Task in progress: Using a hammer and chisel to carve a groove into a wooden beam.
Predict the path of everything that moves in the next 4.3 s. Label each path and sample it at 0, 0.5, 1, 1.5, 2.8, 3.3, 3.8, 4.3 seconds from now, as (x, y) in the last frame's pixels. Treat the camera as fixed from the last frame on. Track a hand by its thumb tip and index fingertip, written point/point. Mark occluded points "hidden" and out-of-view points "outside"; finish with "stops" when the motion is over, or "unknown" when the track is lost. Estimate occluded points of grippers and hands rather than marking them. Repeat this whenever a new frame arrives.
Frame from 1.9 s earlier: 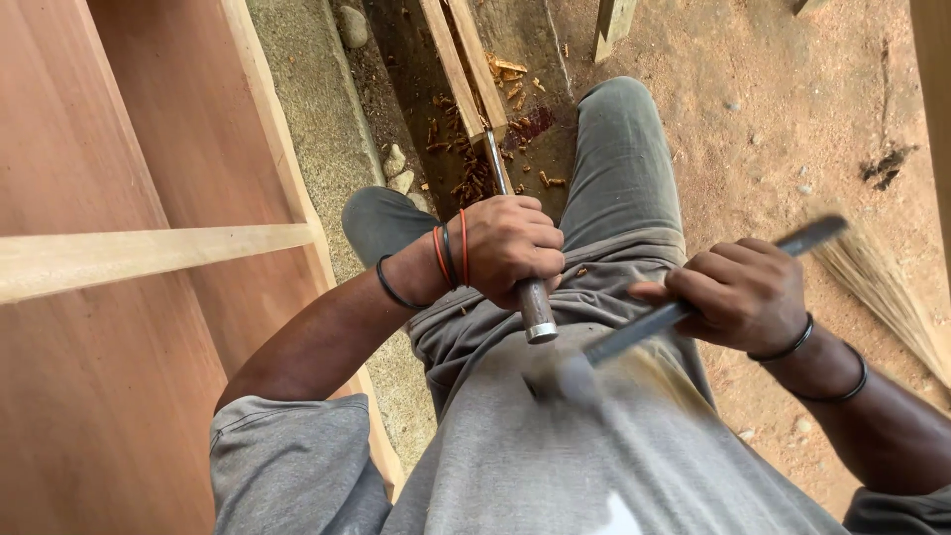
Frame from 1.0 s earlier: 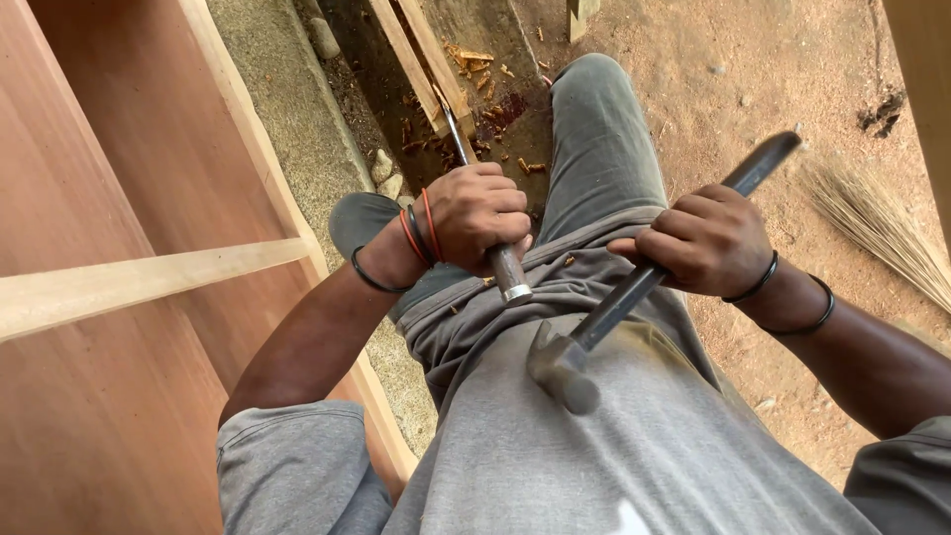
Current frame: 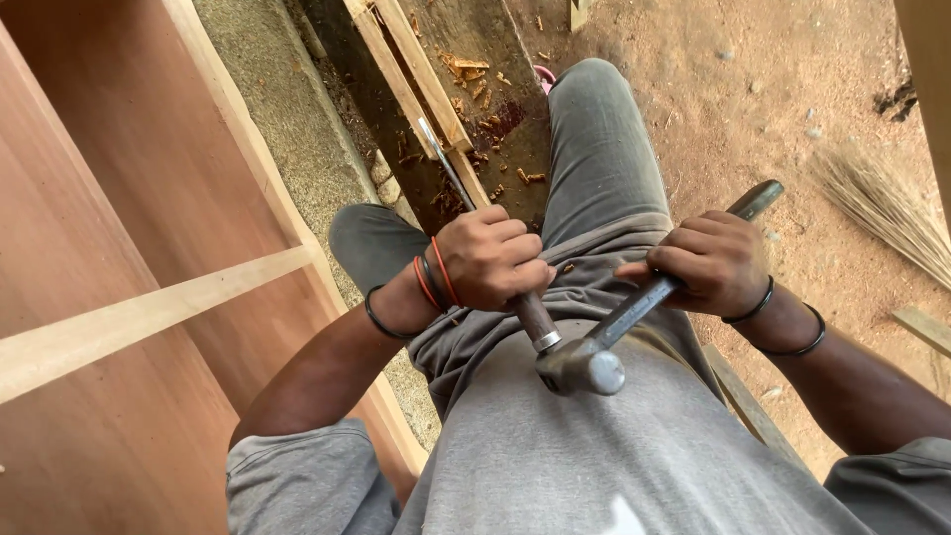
claw hammer with dark handle: (646, 297) (659, 306) (663, 296) (657, 309) (669, 316) (653, 303) (644, 302) (632, 281)
left hand: (553, 277)/(518, 275) (565, 283)/(531, 281) (563, 264)/(523, 268) (545, 245)/(511, 250) (552, 275)/(524, 277) (542, 261)/(509, 265) (538, 248)/(508, 251) (531, 257)/(504, 255)
right hand: (621, 281)/(663, 267) (629, 285)/(674, 272) (634, 270)/(688, 268) (625, 279)/(672, 275) (636, 285)/(687, 282) (627, 274)/(691, 275) (616, 276)/(677, 280) (612, 259)/(669, 262)

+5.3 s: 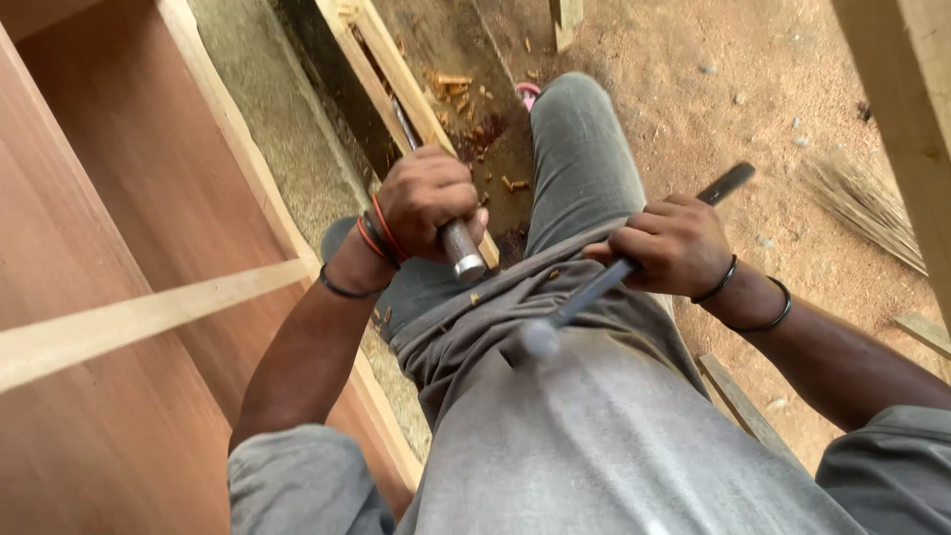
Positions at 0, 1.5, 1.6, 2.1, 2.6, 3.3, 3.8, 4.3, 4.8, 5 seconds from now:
claw hammer with dark handle: (612, 276) (628, 325) (613, 283) (626, 317) (617, 279) (610, 301) (615, 306) (602, 289) (587, 262) (604, 296)
wooden-handled chisel: (434, 190) (461, 233) (459, 224) (458, 223) (459, 218) (462, 231) (461, 224) (451, 213) (448, 204) (447, 205)
left hand: (483, 212)/(456, 207) (508, 256)/(479, 253) (510, 257)/(482, 254) (508, 250)/(483, 248) (512, 249)/(483, 247) (514, 267)/(485, 262) (513, 259)/(486, 252) (498, 240)/(473, 234) stops
right hand: (587, 256)/(641, 254) (588, 287)/(643, 282) (589, 266)/(648, 265) (585, 285)/(635, 276) (588, 261)/(635, 257) (580, 280)/(623, 266) (580, 274)/(625, 271) (575, 284)/(615, 267) (565, 249)/(609, 246) (567, 274)/(610, 259)

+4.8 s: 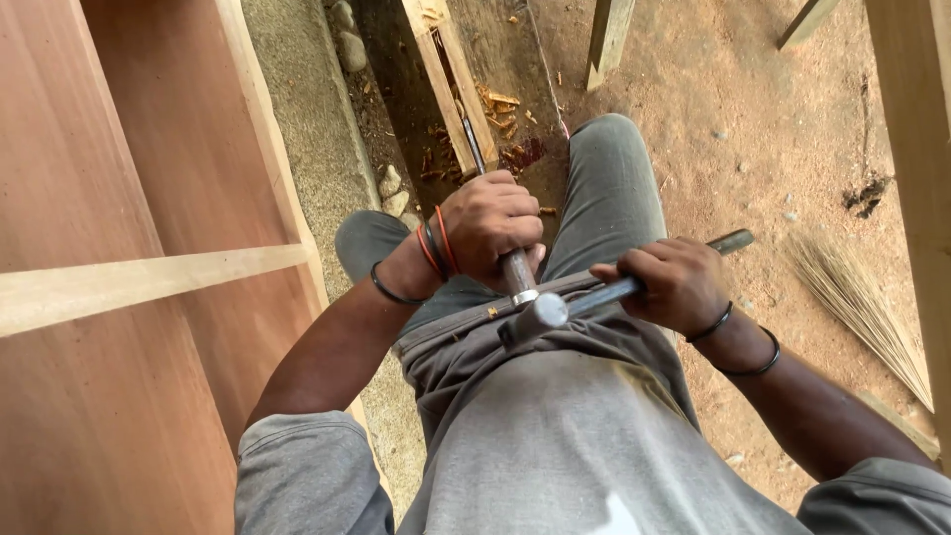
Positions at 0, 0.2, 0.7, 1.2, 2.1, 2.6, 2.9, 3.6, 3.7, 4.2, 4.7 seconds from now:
claw hammer with dark handle: (612, 293) (626, 328) (605, 283) (598, 258) (628, 307) (635, 311) (646, 344) (605, 278) (603, 285) (598, 283) (613, 291)
wooden-handled chisel: (495, 213) (494, 214) (483, 189) (478, 163) (471, 211) (507, 253) (504, 222) (489, 171) (493, 176) (488, 173) (366, 29)
left hand: (535, 256)/(514, 246) (539, 257)/(516, 248) (527, 233)/(506, 225) (522, 203)/(501, 194) (539, 266)/(534, 251) (565, 296)/(526, 290) (562, 253)/(521, 254) (548, 211)/(504, 217) (544, 202)/(508, 204) (534, 194)/(512, 192) outside/(393, 16)
right hand: (592, 277)/(636, 280) (593, 300)/(636, 293) (591, 271)/(634, 277) (582, 243)/(620, 252) (633, 321)/(646, 315) (640, 325)/(649, 309) (616, 314)/(654, 312) (592, 261)/(634, 271) (590, 270)/(627, 274) (590, 267)/(624, 271) (606, 279)/(634, 286)

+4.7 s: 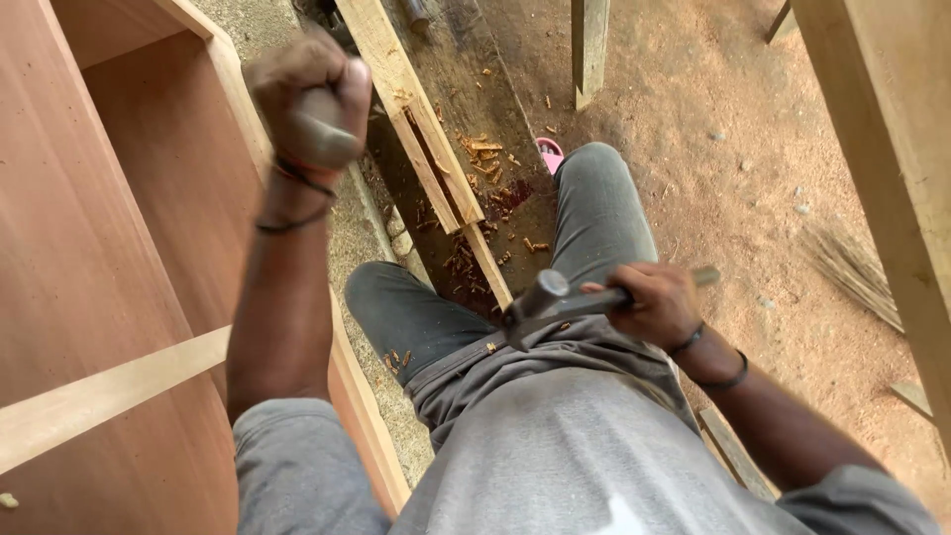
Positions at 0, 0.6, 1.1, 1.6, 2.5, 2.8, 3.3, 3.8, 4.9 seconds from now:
claw hammer with dark handle: (597, 302) (640, 268) (642, 282) (611, 257) (611, 241) (602, 247) (614, 245) (601, 247) (606, 238)
wooden-handled chisel: (315, 104) (415, 225) (209, 31) (207, 14) (311, 29) (382, 143) (389, 137) (382, 221) (312, 47)
left hand: (355, 57)/(339, 88) (466, 247)/(510, 230) (256, 21)/(263, 4) outside outside/(345, 11) (454, 110)/(393, 75) (440, 109)/(379, 57) (404, 218)/(428, 152) outside/(317, 27)
right hand: (589, 292)/(617, 295) (628, 297)/(639, 293) (626, 311)/(643, 309) (610, 288)/(621, 284) (616, 277)/(632, 276) (611, 283)/(631, 281) (620, 282)/(640, 281) (607, 285)/(635, 282) (611, 276)/(632, 278)

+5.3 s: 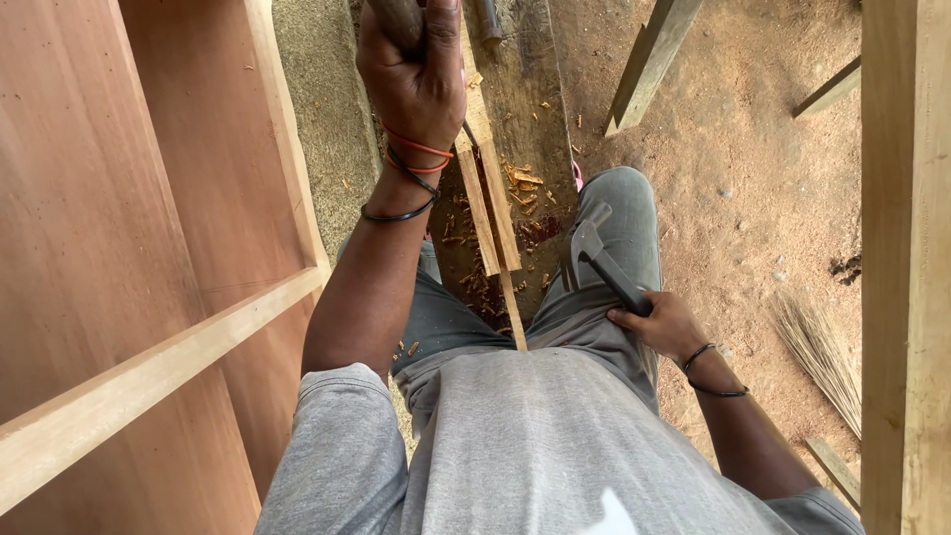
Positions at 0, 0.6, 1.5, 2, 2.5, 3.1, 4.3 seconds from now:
claw hammer with dark handle: (617, 279) (617, 281) (617, 279) (617, 278) (619, 277) (618, 278) (613, 120)
wooden-handled chisel: (425, 59) (427, 60) (421, 63) (416, 66) (406, 70) (412, 75) (448, 101)
left hand: outside/(432, 41) outside/(441, 28) (428, 1)/(423, 42) (424, 4)/(424, 38) (415, 12)/(415, 30) (431, 14)/(425, 49) (490, 81)/(463, 111)
right hand: (611, 318)/(631, 325) (611, 319)/(631, 325) (611, 317)/(631, 322) (612, 317)/(632, 322) (612, 314)/(630, 318) (612, 315)/(631, 318) (611, 204)/(677, 138)

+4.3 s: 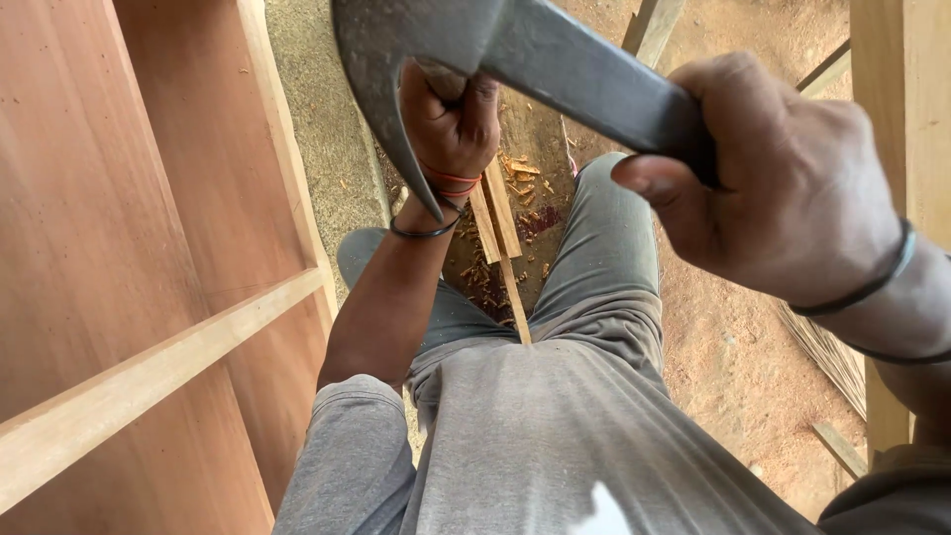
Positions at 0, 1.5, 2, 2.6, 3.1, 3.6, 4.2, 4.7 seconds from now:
claw hammer with dark handle: (609, 92) (630, 267) (632, 268) (634, 263) (630, 262) stops
wooden-handled chisel: (449, 92) (447, 40) (436, 52) (454, 76) (441, 37) (432, 94) (424, 144) (457, 317)
left hand: (489, 72)/(464, 102) outside (448, 21)/(459, 6) outside/(453, 14) (452, 4)/(467, 8) unknown
right hand: (610, 173)/(672, 108) (625, 274)/(635, 289) (628, 271)/(636, 287) (632, 268)/(639, 288) (628, 263)/(635, 284) (628, 269)/(634, 288) (625, 263)/(629, 288) (623, 260)/(627, 283)

